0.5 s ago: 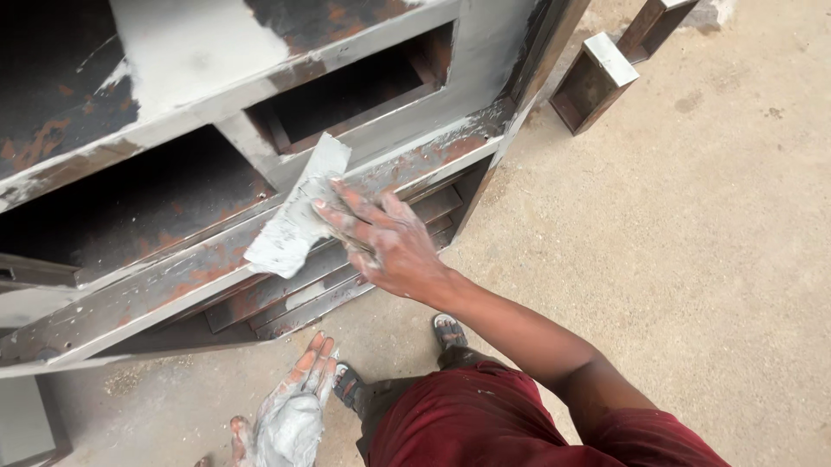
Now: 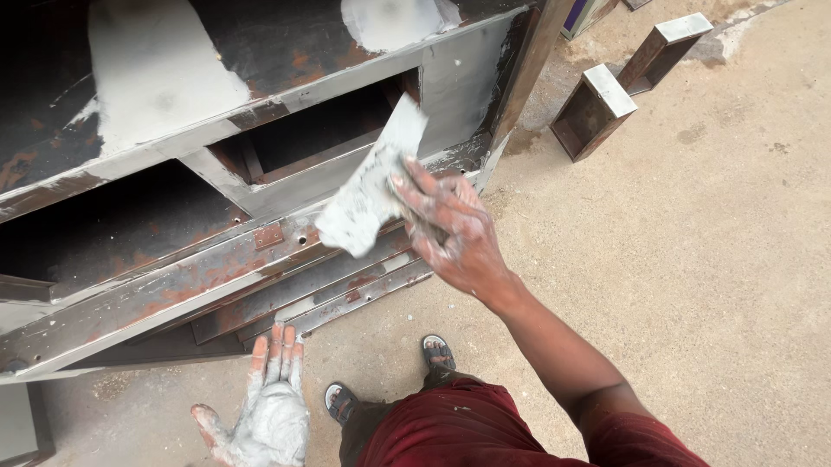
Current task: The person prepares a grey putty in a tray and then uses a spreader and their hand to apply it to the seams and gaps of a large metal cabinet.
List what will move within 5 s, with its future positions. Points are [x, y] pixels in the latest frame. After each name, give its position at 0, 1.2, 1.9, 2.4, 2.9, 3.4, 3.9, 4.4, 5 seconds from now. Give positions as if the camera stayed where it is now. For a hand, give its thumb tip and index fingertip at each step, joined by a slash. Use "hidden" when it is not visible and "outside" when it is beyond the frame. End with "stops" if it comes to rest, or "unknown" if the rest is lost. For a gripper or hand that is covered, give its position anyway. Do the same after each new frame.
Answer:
wide putty spreader: [377, 182] [201, 179] [151, 203] [257, 176] [278, 122] [149, 177] [167, 327] [84, 366] [126, 288]
left hand: [194, 412]/[268, 337] outside/[33, 320] outside/[35, 334] outside/[51, 331] outside/[62, 333] outside/[76, 326] outside/[57, 317] outside outside
right hand: [410, 230]/[400, 193] [231, 247]/[183, 207] [175, 259]/[121, 218] [291, 206]/[242, 205] [324, 153]/[273, 150] [186, 248]/[128, 191] [199, 384]/[190, 336] [115, 451]/[115, 370] [183, 343]/[110, 306]

